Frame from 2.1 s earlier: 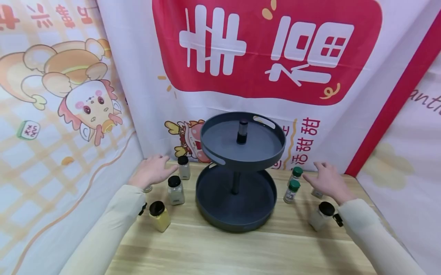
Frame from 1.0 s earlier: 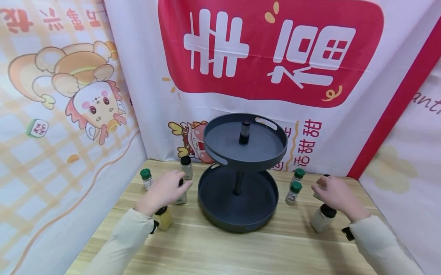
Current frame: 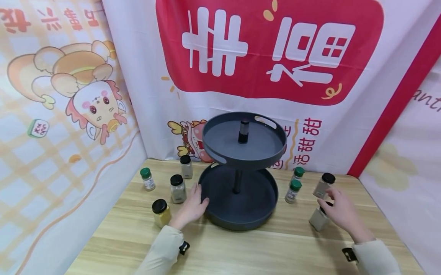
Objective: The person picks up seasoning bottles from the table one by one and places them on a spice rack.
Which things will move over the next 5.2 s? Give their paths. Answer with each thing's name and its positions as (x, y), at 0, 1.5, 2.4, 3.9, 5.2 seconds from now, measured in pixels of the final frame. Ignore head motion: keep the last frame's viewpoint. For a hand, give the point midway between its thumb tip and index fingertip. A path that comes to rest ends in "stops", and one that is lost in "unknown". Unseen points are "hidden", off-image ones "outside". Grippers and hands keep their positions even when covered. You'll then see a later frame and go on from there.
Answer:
square glass spice jar with black lid: (320, 218) (322, 216) (317, 214) (288, 197) (271, 191)
right hand: (317, 196) (319, 212) (314, 211) (283, 193) (266, 188)

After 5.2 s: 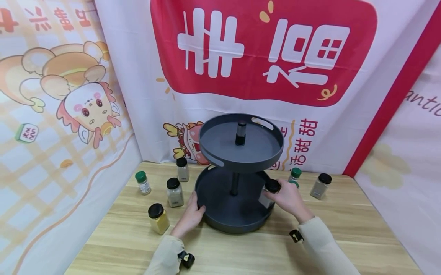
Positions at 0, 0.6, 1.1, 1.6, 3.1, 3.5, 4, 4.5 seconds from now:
small seasoning bottle with green cap: (294, 185) (294, 185) (294, 185) (294, 185) (294, 185) (294, 185) (294, 185) (290, 196)
right hand: (264, 190) (263, 189) (262, 189) (263, 190) (275, 187) (282, 187) (287, 192) (293, 188)

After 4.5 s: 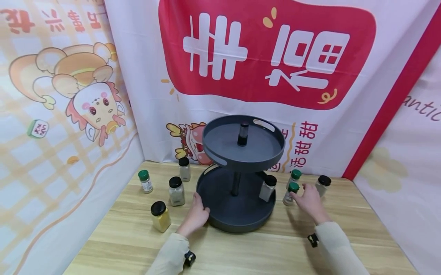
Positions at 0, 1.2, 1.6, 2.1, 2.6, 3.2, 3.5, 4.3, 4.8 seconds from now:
small seasoning bottle with green cap: (291, 193) (291, 193) (291, 192) (291, 192) (292, 192) (291, 191) (290, 190) (284, 185) (279, 186)
left hand: (199, 199) (195, 188) (195, 185) (196, 183) (196, 186) (197, 190) (197, 192) (197, 194) (198, 197)
right hand: (294, 189) (287, 187) (287, 187) (286, 187) (287, 186) (286, 185) (284, 184) (277, 180) (272, 182)

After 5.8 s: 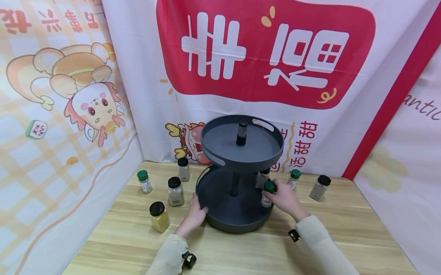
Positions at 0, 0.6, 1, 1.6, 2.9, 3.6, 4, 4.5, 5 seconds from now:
left hand: (198, 199) (198, 200) (198, 200) (199, 198) (194, 182) stops
right hand: (263, 189) (262, 192) (263, 193) (264, 194) (280, 188) (283, 189) (284, 191) (288, 189) (292, 184)

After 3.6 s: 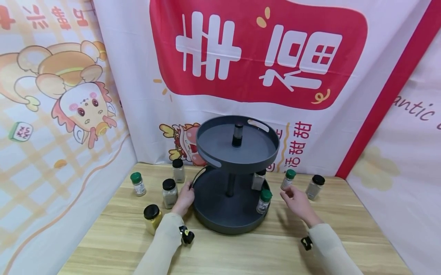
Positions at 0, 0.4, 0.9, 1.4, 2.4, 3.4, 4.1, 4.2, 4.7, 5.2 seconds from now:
left hand: (190, 183) (190, 185) (190, 185) (189, 185) (191, 191) (193, 197) (193, 200) (193, 200) (194, 196) (191, 191)
right hand: (278, 190) (279, 191) (284, 190) (288, 184) (288, 180) (287, 175) (285, 176) (284, 177) stops

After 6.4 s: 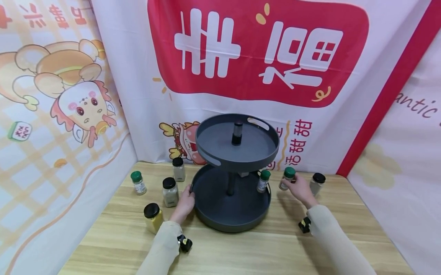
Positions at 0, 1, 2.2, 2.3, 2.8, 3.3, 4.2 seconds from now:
small seasoning bottle with green cap: (287, 178) (281, 178) (270, 183) (269, 183) (268, 186) (266, 187) (266, 189)
left hand: (190, 187) (192, 192) (192, 195) (191, 195) (193, 196) stops
right hand: (280, 178) (274, 180) (263, 184) (263, 185) (261, 186) stops

